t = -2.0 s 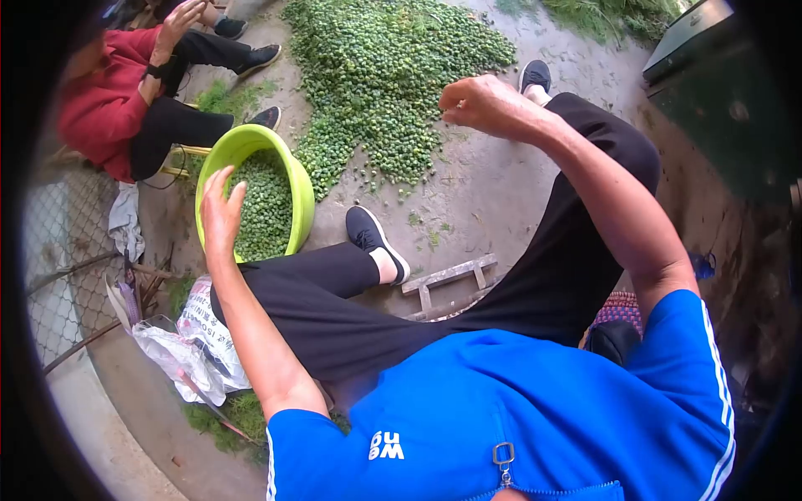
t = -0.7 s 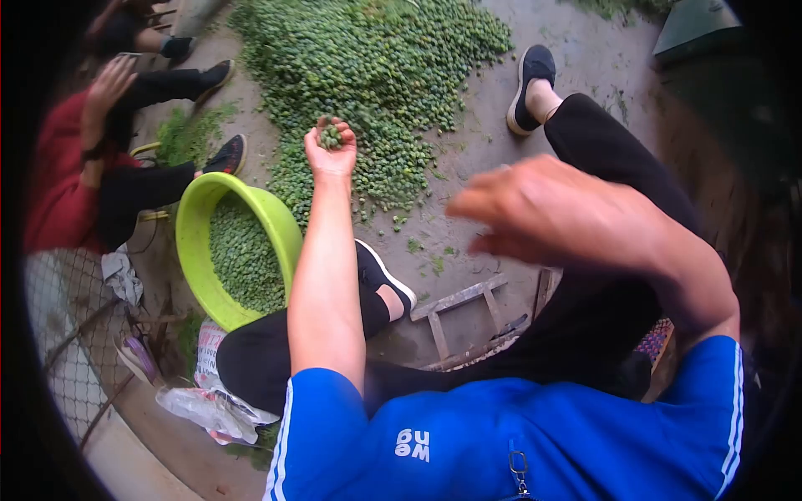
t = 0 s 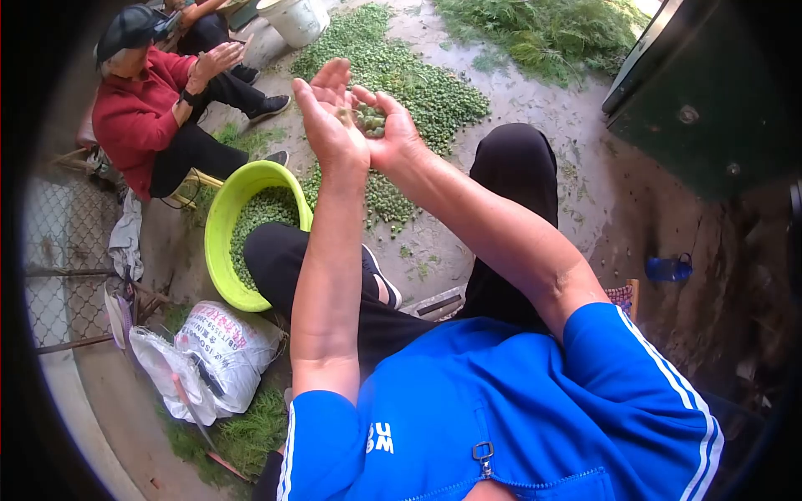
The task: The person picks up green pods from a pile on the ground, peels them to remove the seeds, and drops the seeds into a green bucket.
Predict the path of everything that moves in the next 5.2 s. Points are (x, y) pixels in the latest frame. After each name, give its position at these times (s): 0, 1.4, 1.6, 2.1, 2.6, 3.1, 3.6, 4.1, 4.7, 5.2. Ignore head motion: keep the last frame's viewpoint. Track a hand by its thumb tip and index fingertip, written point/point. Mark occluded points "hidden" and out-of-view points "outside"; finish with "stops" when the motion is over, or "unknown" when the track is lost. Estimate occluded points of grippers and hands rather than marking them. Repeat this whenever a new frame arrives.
left hand: (294, 82)/(333, 62) (309, 96)/(322, 87) (310, 104)/(321, 99) (335, 119)/(338, 104) (334, 116)/(335, 107) (356, 123)/(353, 116) (297, 111)/(318, 102) (212, 190)/(198, 184) (378, 126)/(365, 106) (357, 131)/(361, 113)
right hand: (374, 89)/(353, 88) (375, 89)/(356, 92) (372, 88)/(346, 87) (364, 98)/(345, 102) (372, 88)/(345, 88) (370, 89)/(342, 90) (370, 89)/(343, 91) (371, 86)/(336, 89) (376, 88)/(339, 91) (370, 95)/(342, 98)

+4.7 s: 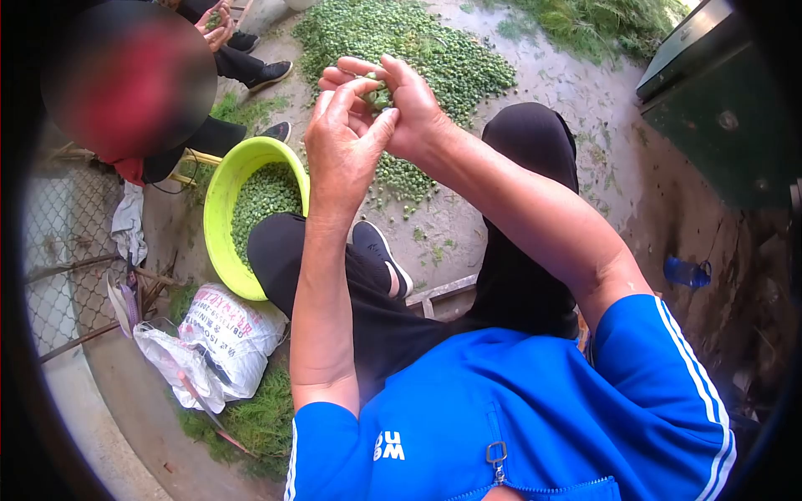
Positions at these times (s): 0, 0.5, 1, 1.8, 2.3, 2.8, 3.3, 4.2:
handful of green pods: (377, 95) (373, 100) (371, 102) (364, 118) (363, 119) (365, 115) (365, 120) (351, 113)
left hand: (391, 114)/(374, 86) (363, 119)/(368, 95) (306, 106)/(324, 94) (374, 119)/(361, 108) (348, 112)/(347, 95) (378, 124)/(370, 100) (321, 109)/(330, 90) (182, 180)/(175, 168)
right hand: (389, 61)/(339, 65) (381, 68)/(344, 72) (378, 74)/(340, 78) (368, 84)/(353, 99) (368, 86)/(347, 97) (370, 80)/(346, 95) (379, 83)/(337, 97) (376, 60)/(316, 80)

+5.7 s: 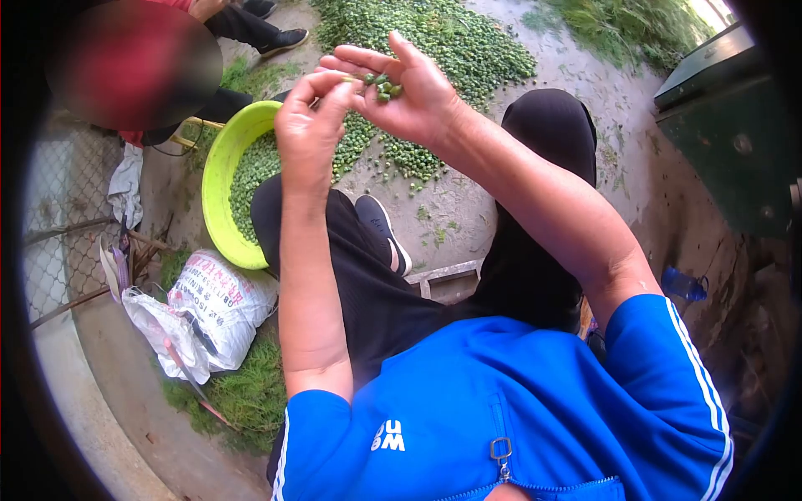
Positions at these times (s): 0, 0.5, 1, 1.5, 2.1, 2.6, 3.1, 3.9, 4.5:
handful of green pods: (382, 88) (383, 96) (385, 98) (390, 98) (387, 101) (323, 83) (330, 113) (328, 122) (326, 121)
left hand: (349, 94)/(343, 75) (371, 98)/(373, 78) (374, 94)/(376, 79) (401, 109)/(396, 85) (404, 98)/(401, 84) (308, 80)/(323, 73) (324, 86)/(332, 78) (309, 92)/(335, 78) (301, 94)/(332, 84)
right hand: (397, 34)/(337, 49) (391, 40)/(334, 64) (394, 47)/(340, 68) (402, 45)/(349, 60) (409, 46)/(357, 62) (376, 56)/(353, 67) (343, 83)/(346, 83) (372, 66)/(357, 80) outside

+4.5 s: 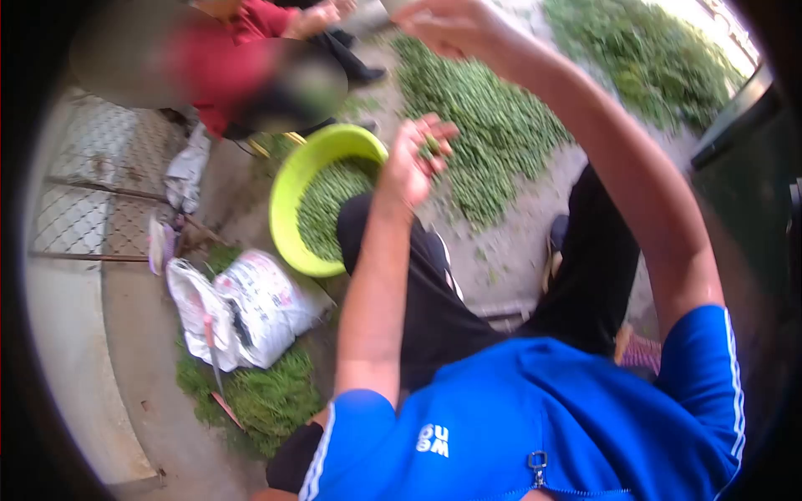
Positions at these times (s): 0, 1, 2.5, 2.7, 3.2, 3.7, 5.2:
left hand: (414, 122)/(437, 120) (422, 121)/(446, 118) (367, 145)/(362, 135) (375, 142)/(371, 132) (377, 150)/(375, 139) (379, 160)/(378, 150) (476, 156)/(478, 137)
right hand: (402, 28)/(393, 19) (452, 132)/(453, 131) (622, 108)/(622, 93) (605, 103)/(601, 87) (545, 182)/(534, 169) (505, 209)/(505, 200) (552, 218)/(541, 204)

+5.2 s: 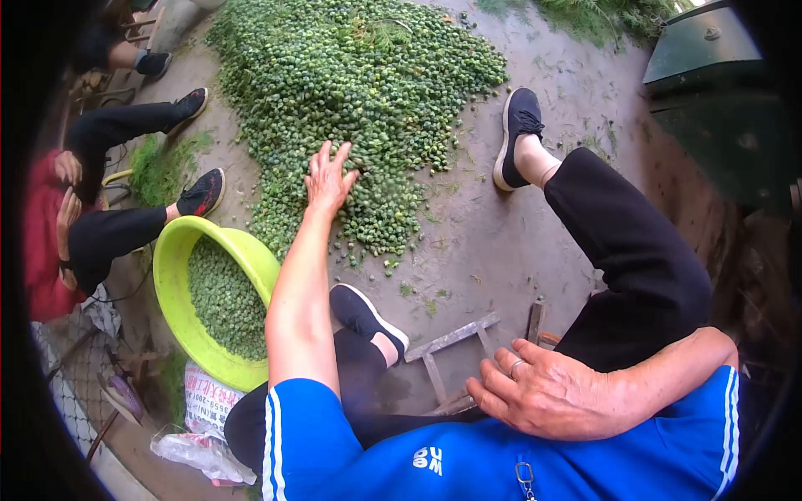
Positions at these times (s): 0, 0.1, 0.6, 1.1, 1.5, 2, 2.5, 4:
handful of green pods: hidden hidden hidden (359, 224) (300, 267) (384, 324) (363, 333) (352, 305)
left hand: (353, 175)/(347, 146) (350, 196)/(353, 168) (362, 186)/(356, 161) (360, 216)/(359, 209) (259, 257)/(278, 248) unknown
right hand: (512, 403)/(490, 376) (512, 407)/(491, 381) (508, 407)/(492, 383) (493, 401)/(485, 387) (386, 340)/(358, 328) (392, 256)/(290, 288) (391, 240)/(233, 310) (356, 244)/(271, 282)

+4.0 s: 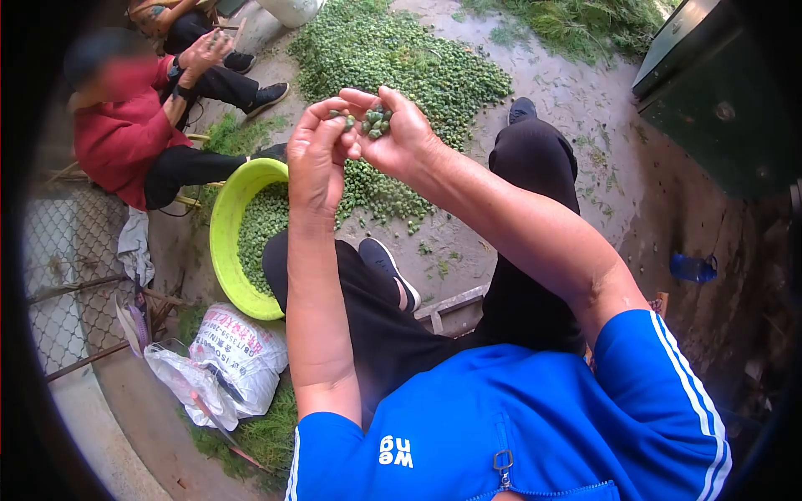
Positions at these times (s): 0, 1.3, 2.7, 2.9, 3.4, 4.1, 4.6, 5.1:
handful of green pods: (376, 121) (368, 117) (365, 121) (368, 122) (363, 139) (320, 158) (303, 154) (227, 202)
left hand: (340, 118)/(342, 105) (287, 115)/(299, 112) (330, 149)/(316, 117) (384, 139)/(367, 101) (374, 151)/(368, 123) (311, 130)/(328, 118) (297, 140)/(309, 132) (192, 206)/(210, 178)
right hand: (384, 89)/(346, 96) (387, 79)/(337, 86) (383, 77)/(327, 91) (386, 73)/(334, 92) (372, 94)/(328, 113) (376, 89)/(327, 106) (374, 87)/(334, 106) (393, 73)/(351, 86)

